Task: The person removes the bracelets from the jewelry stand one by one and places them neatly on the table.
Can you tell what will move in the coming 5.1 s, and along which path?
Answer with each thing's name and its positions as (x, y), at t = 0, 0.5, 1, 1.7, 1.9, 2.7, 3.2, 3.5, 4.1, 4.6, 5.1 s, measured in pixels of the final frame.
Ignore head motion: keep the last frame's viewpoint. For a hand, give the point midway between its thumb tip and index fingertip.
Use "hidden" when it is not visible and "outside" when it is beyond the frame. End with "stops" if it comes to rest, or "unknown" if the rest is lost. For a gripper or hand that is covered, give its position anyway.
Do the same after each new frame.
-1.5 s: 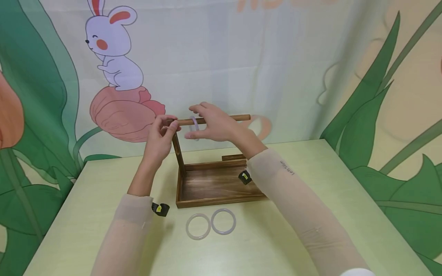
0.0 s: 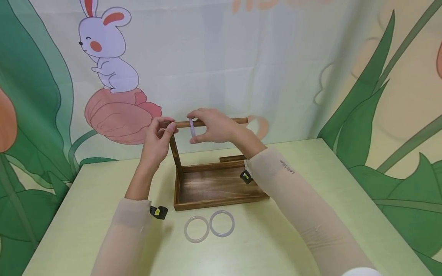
pale lavender bangle: (192, 130) (192, 129) (191, 130) (193, 126) (198, 124) (226, 118) (243, 120) (250, 122) (257, 133) (254, 162) (251, 192)
right hand: (191, 130) (191, 130) (191, 130) (191, 126) (196, 125) (222, 120) (237, 122) (244, 123) (254, 132) (253, 158) (249, 186)

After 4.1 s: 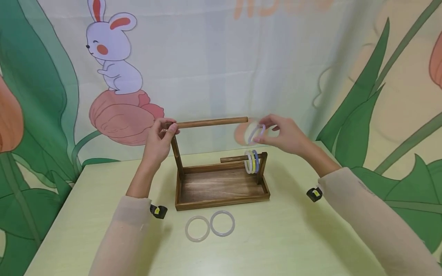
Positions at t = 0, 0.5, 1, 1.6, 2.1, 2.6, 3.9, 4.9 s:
pale lavender bangle: (258, 134) (254, 162) (251, 192) (245, 208) (245, 214) (246, 216) stops
right hand: (254, 133) (253, 159) (250, 186) (244, 200) (243, 207) (244, 209) stops

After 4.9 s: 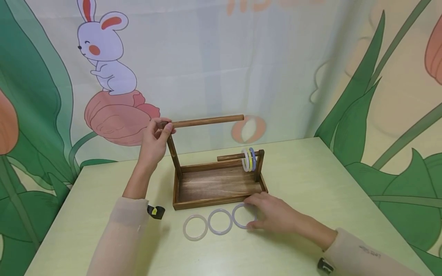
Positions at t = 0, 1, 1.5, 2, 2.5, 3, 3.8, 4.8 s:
translucent white bangle: (245, 160) (245, 160) (245, 160) (245, 160) (246, 160) (246, 160) (245, 160) (208, 164)
left hand: (176, 125) (171, 123) (204, 151) (238, 155) (246, 154) (248, 156) (247, 157) (212, 161)
right hand: (244, 208) (261, 153) (262, 144) (256, 148) stops

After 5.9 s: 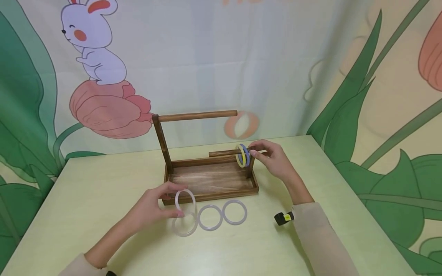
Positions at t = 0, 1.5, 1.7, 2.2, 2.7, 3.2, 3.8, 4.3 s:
translucent white bangle: (185, 202) (182, 241) (181, 247) (178, 253) stops
left hand: (189, 196) (187, 232) (185, 239) (184, 244) (183, 245) (184, 247) (187, 244) (212, 216)

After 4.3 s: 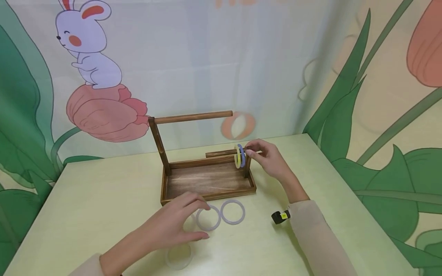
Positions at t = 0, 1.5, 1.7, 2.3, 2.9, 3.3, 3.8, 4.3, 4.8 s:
yellow bangle: (238, 156) (238, 156) (239, 155) (238, 156) (237, 156) (236, 157) (234, 156) (226, 158) (219, 160)
left hand: (210, 216) (242, 152) (241, 155) (241, 155) (240, 156) (239, 156) (238, 155) (229, 156) (222, 158)

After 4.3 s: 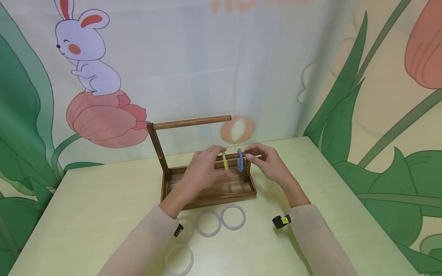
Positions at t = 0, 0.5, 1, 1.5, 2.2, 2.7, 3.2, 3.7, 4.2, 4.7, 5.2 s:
yellow bangle: (225, 162) (218, 164) (213, 166) (208, 166) (200, 179) (205, 202) (214, 234) (216, 242) (214, 243) (211, 246) (211, 248)
left hand: (228, 160) (222, 162) (217, 163) (212, 164) (205, 175) (209, 198) (217, 225) (219, 232) (216, 234) (213, 238) (214, 240)

